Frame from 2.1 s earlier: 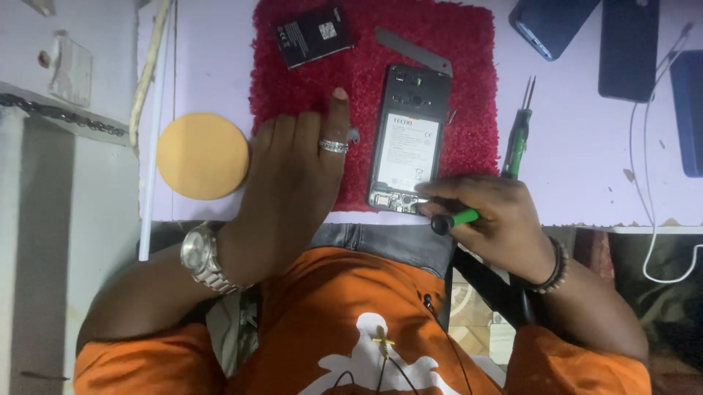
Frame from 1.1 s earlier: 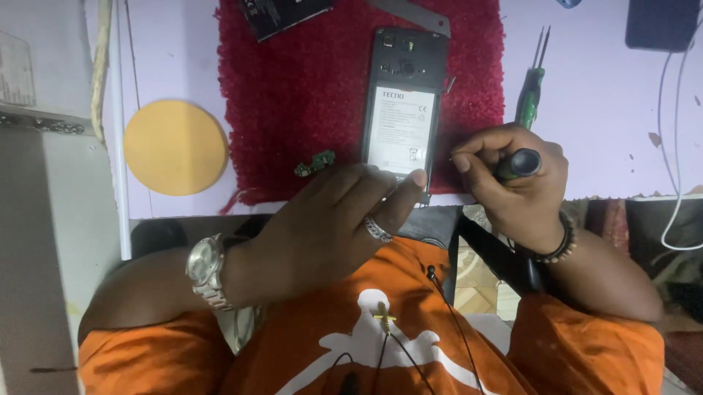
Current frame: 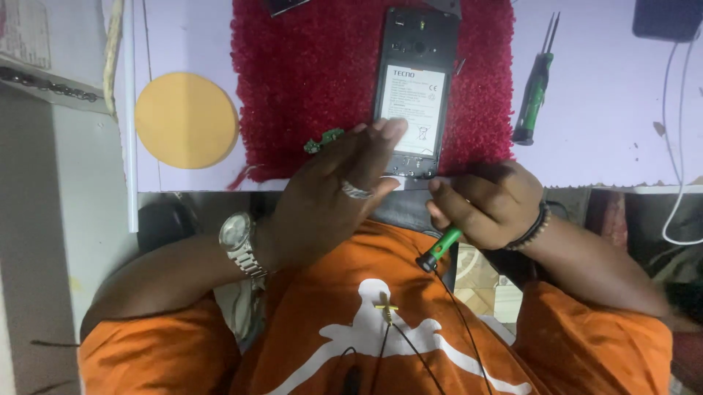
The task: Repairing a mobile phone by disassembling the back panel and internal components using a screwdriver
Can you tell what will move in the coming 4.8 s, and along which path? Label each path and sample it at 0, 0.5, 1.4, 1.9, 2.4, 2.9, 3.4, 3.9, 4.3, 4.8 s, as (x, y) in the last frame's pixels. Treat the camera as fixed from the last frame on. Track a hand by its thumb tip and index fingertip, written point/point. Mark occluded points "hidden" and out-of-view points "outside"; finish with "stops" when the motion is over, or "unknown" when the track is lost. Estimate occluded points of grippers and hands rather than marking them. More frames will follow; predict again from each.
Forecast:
green-handled screwdriver with black cap: (443, 245) (439, 237) (423, 219) (422, 217) (423, 217) (423, 217) (423, 220) (425, 221) (430, 228) (431, 229)
opened black Tecno phone: (414, 94) (414, 94) (418, 86) stops
left hand: (397, 176)/(395, 140) (393, 200)/(386, 168) (386, 180)/(389, 166) (388, 185)/(385, 160) (389, 187)/(387, 160) (388, 188)/(388, 160) (389, 194)/(388, 161) (386, 185)/(388, 162) (376, 191)/(394, 206) (380, 172)/(387, 189)
right hand: (434, 203)/(436, 184) (427, 192)/(429, 173) (411, 178)/(422, 166) (424, 176)/(422, 165) (425, 176)/(423, 166) (423, 177)/(423, 165) (423, 177)/(424, 165) (423, 179)/(424, 167) stops

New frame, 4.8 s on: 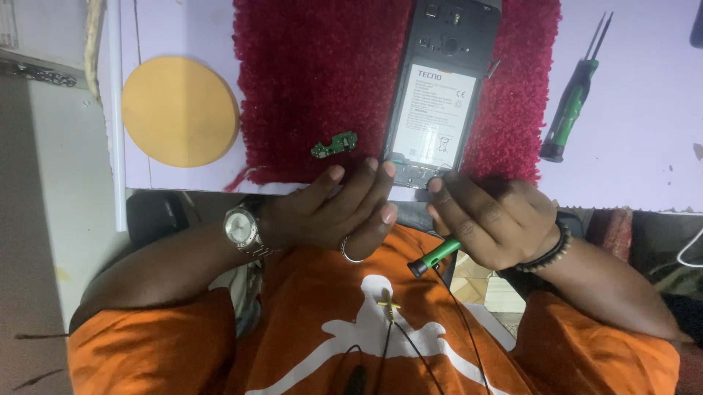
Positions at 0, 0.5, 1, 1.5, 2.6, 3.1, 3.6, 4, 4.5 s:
left hand: (387, 186)/(395, 214) (386, 181)/(394, 209) (384, 178)/(394, 205) (386, 185)/(395, 205) (390, 188)/(397, 206) (389, 200)/(397, 208) (389, 195)/(399, 209) (390, 197)/(399, 209) (395, 207)/(397, 208)

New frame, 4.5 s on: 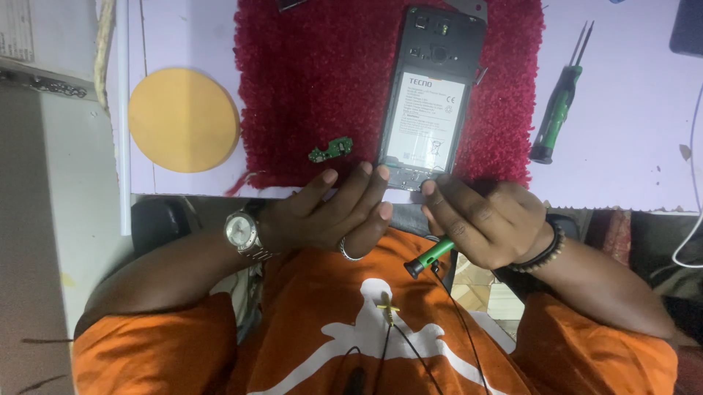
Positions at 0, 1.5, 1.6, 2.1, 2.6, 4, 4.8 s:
left hand: (390, 208)/(391, 209) (383, 202)/(395, 193) (384, 200)/(395, 188) (387, 205)/(398, 195) (391, 209)/(390, 219) (386, 189)/(391, 207) (386, 184)/(390, 203)

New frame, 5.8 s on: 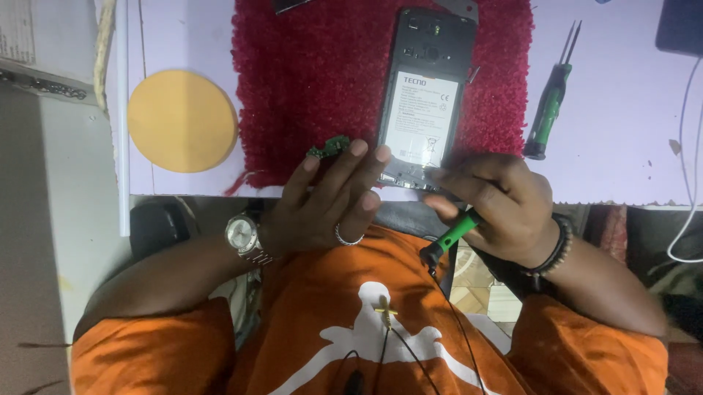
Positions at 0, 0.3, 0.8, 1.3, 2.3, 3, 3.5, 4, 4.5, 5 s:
green-handled screwdriver with black cap: (453, 236) (449, 237) (447, 245) (449, 249) (427, 238) stops
left hand: (381, 192)/(381, 196) (379, 189)/(381, 193) (376, 204)/(388, 219) (378, 191)/(395, 204) (378, 196)/(393, 202) (382, 204)/(391, 222) (384, 199)/(389, 217) (380, 199)/(388, 206) (388, 179)/(386, 198) (374, 204)/(384, 233)
right hand: (434, 194)/(439, 177) (433, 193)/(428, 177) (437, 201)/(432, 182) (437, 204)/(433, 188) (427, 199)/(421, 185) stops

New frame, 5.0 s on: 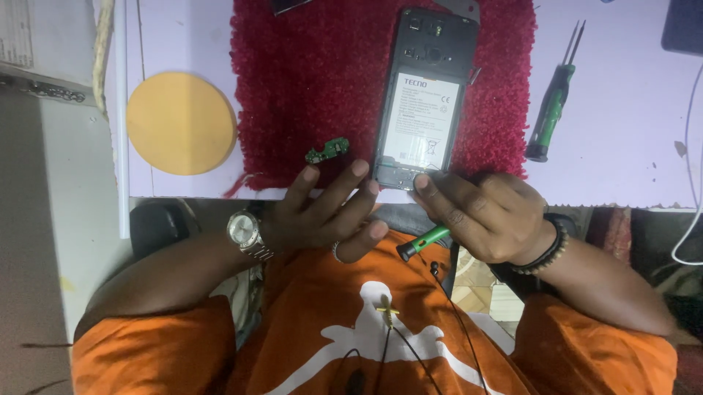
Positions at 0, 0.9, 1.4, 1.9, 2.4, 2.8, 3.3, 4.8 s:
green-handled screwdriver with black cap: (427, 239) (427, 239) (427, 240) (427, 241) (427, 243) (428, 242) (454, 236) (429, 243)
left hand: (373, 205)/(383, 236) (366, 209)/(388, 248) (384, 209)/(395, 237) (385, 213)/(399, 232) (388, 216)/(408, 225) (378, 222)/(392, 256) (388, 201)/(381, 242) (384, 204)/(405, 252)
right hand: (430, 197)/(419, 183) (432, 198)/(420, 183) (430, 198)/(420, 183) (434, 198)/(420, 184) (435, 199)/(420, 188) (434, 202)/(423, 189) (428, 210)/(440, 163) (432, 193)/(428, 186)

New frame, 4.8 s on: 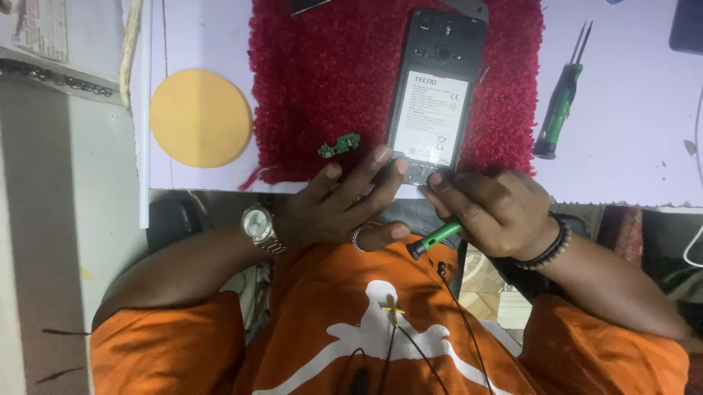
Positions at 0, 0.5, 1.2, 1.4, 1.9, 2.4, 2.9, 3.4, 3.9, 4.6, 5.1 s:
left hand: (393, 198)/(414, 241) (390, 200)/(405, 250) (389, 212)/(383, 263) (390, 203)/(390, 250) (394, 200)/(396, 238) (392, 201)/(400, 251) (395, 206)/(402, 224) (395, 196)/(403, 217) (393, 201)/(403, 217) stops

